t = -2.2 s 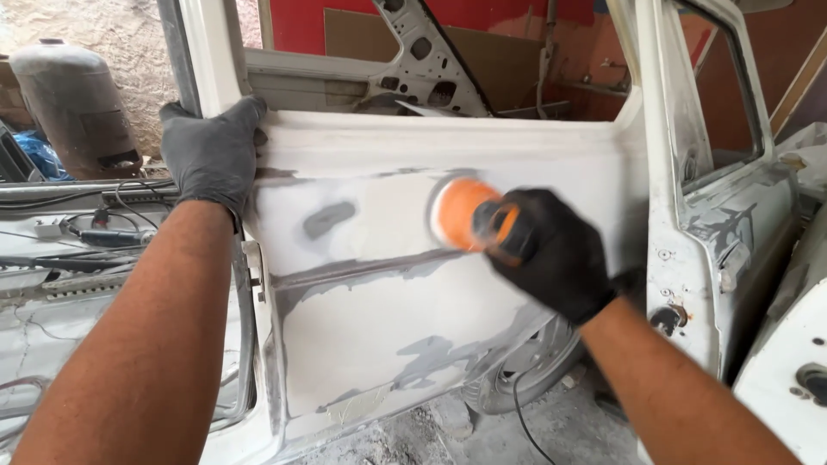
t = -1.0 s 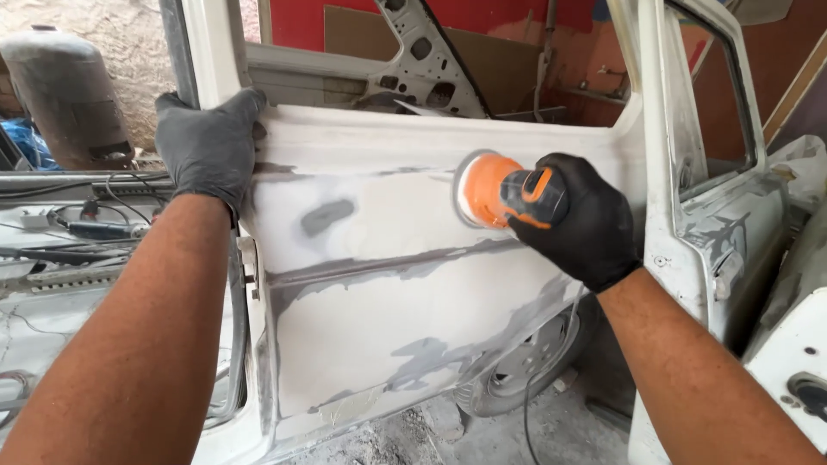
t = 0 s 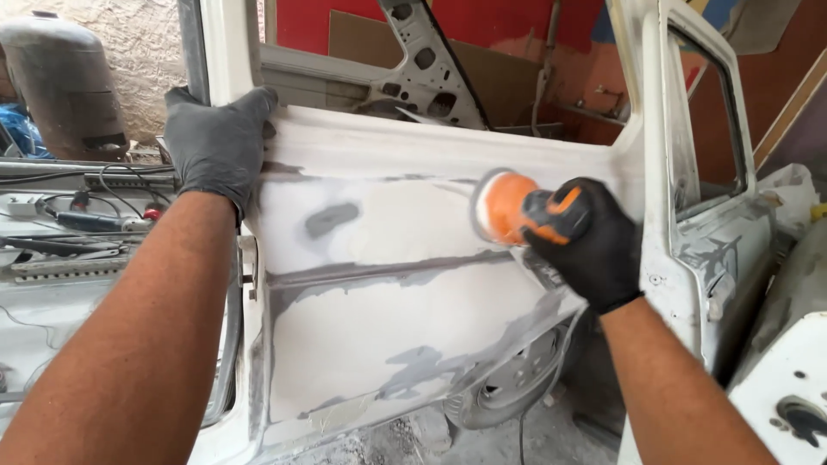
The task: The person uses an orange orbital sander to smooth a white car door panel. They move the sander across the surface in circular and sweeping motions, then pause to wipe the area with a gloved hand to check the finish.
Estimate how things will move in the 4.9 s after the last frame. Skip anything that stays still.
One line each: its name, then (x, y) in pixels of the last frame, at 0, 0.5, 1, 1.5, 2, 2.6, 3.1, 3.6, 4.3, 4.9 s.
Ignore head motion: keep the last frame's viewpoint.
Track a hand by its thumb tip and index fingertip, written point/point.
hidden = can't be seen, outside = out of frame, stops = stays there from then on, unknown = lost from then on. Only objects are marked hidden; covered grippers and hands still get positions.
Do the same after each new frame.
orange and black orbital sander: (527, 212) (531, 217) (513, 233) (530, 221) (524, 223) (500, 231) (515, 217) (550, 211) (490, 236) (488, 223)
left hand: (276, 97)/(230, 101) (275, 95)/(230, 99) (280, 98)/(242, 109) (279, 97)/(237, 101) (281, 99)/(246, 110) (280, 100)/(237, 101) (277, 97)/(255, 110) (281, 102)/(257, 114) (298, 102)/(236, 108) (293, 103)/(238, 110)
right hand: (528, 238)/(564, 207) (528, 247)/(563, 215) (517, 257)/(552, 220) (519, 245)/(558, 213) (521, 249)/(559, 208) (504, 257)/(532, 214) (517, 241)/(549, 207) (543, 232)/(581, 200) (497, 262)/(522, 225) (494, 241)/(513, 214)

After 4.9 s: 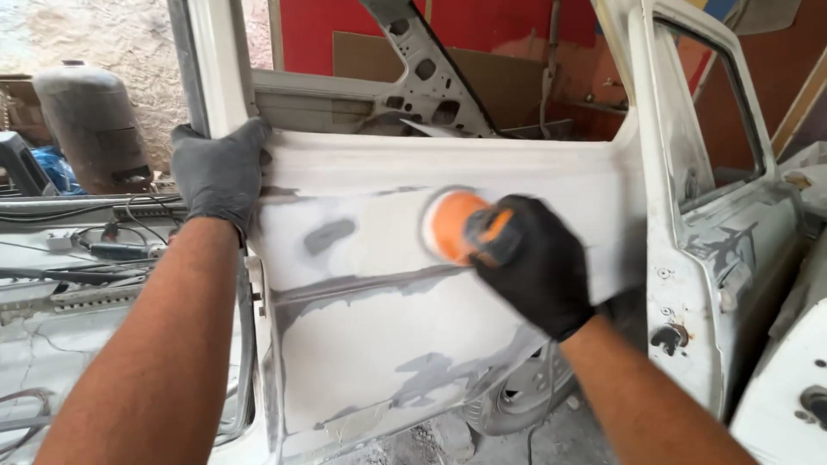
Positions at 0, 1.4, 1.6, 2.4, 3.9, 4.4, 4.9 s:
orange and black orbital sander: (472, 230) (467, 242) (500, 229) (449, 257) (439, 256) (407, 264) (437, 259)
right hand: (480, 246)/(495, 220) (478, 251)/(497, 231) (508, 216)/(526, 222) (463, 267)/(460, 244) (454, 276)/(449, 256) (427, 285)/(411, 263) (451, 275)/(451, 247)

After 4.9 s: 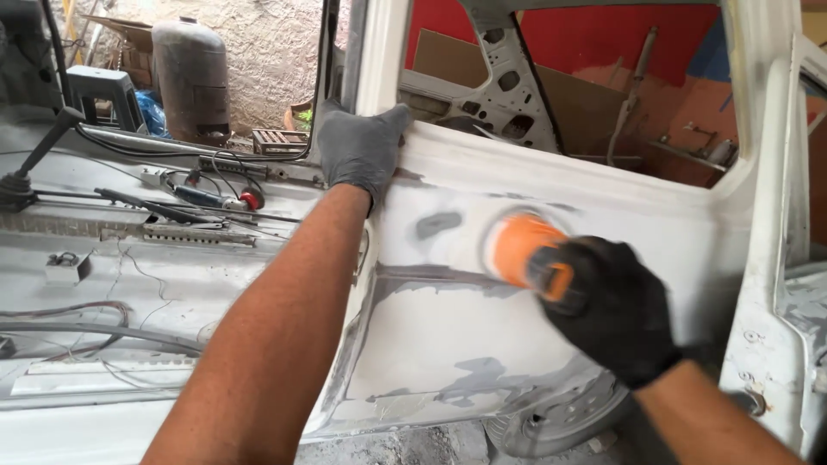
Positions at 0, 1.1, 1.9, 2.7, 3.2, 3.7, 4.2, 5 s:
orange and black orbital sander: (536, 260) (597, 237) (609, 239) (568, 227) (551, 230) (548, 234) (591, 233) (636, 253)
left hand: (404, 113)/(365, 119) (408, 102)/(366, 106) (582, 284)/(615, 220) (542, 275)/(600, 209) (518, 292)/(592, 223) (513, 300)/(591, 227) (657, 257)/(639, 213) (410, 116)/(355, 101)
right hand: (546, 278)/(554, 251) (581, 260)/(631, 218) (627, 242)/(611, 211) (496, 293)/(555, 259) (536, 283)/(591, 254) (538, 285)/(582, 253) (590, 279)/(616, 231) (619, 271)/(663, 249)

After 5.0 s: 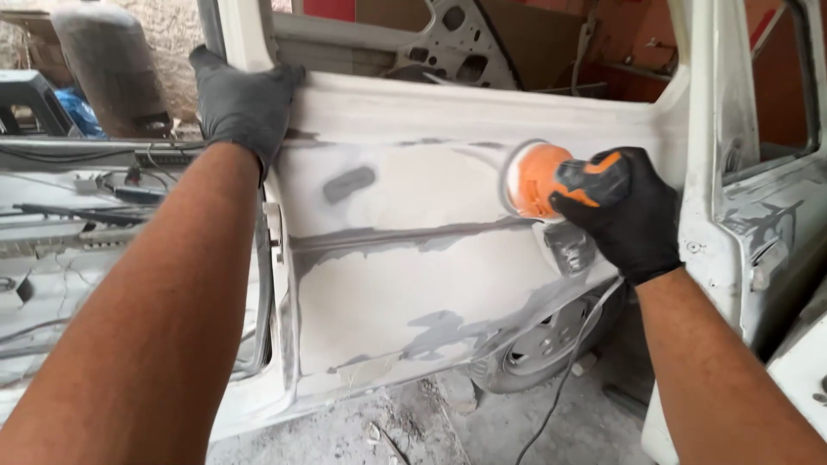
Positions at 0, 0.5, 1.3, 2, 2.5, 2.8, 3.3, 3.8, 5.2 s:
orange and black orbital sander: (563, 181) (523, 200) (568, 183) (540, 177) (540, 194) (531, 194) (542, 180) (537, 199) (565, 175)
left hand: (299, 66)/(233, 57) (295, 64)/(232, 56) (303, 65)/(241, 58) (206, 75)/(201, 103) (295, 61)/(231, 54) (293, 60)/(232, 53) (292, 59)/(230, 53) (294, 56)/(238, 62) (299, 65)/(228, 60)
right hand: (548, 203)/(589, 172) (524, 221)/(561, 187) (556, 202)/(602, 172) (455, 234)/(464, 222) (544, 213)/(582, 182) (535, 220)/(574, 181) (543, 213)/(580, 174) (539, 225)/(568, 181) (548, 178)/(575, 170)

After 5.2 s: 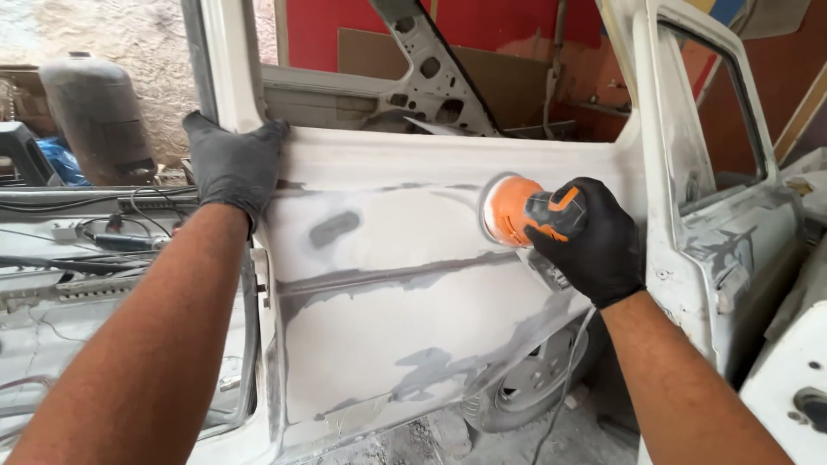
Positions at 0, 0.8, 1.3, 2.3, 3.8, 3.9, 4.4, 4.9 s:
orange and black orbital sander: (531, 213) (502, 228) (482, 227) (483, 230) (502, 237) (495, 243) (487, 244) (468, 245)
right hand: (517, 216)/(540, 209) (507, 240)/(530, 220) (498, 228)/(518, 222) (485, 246)/(509, 223) (511, 261)/(526, 221) (501, 261)/(518, 227) (491, 265)/(502, 229) (499, 257)/(507, 223)

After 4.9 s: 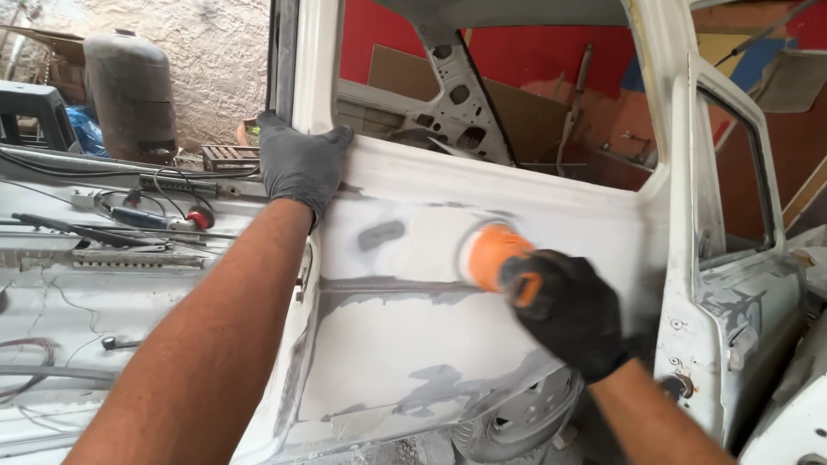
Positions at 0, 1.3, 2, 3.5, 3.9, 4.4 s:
orange and black orbital sander: (508, 267) (514, 268) (477, 266) (502, 270) (540, 268) (572, 237)
right hand: (536, 282)/(550, 251) (514, 293)/(533, 259) (494, 284)/(495, 250) (548, 292)/(562, 261) (554, 289)/(574, 255) (567, 251)/(598, 243)

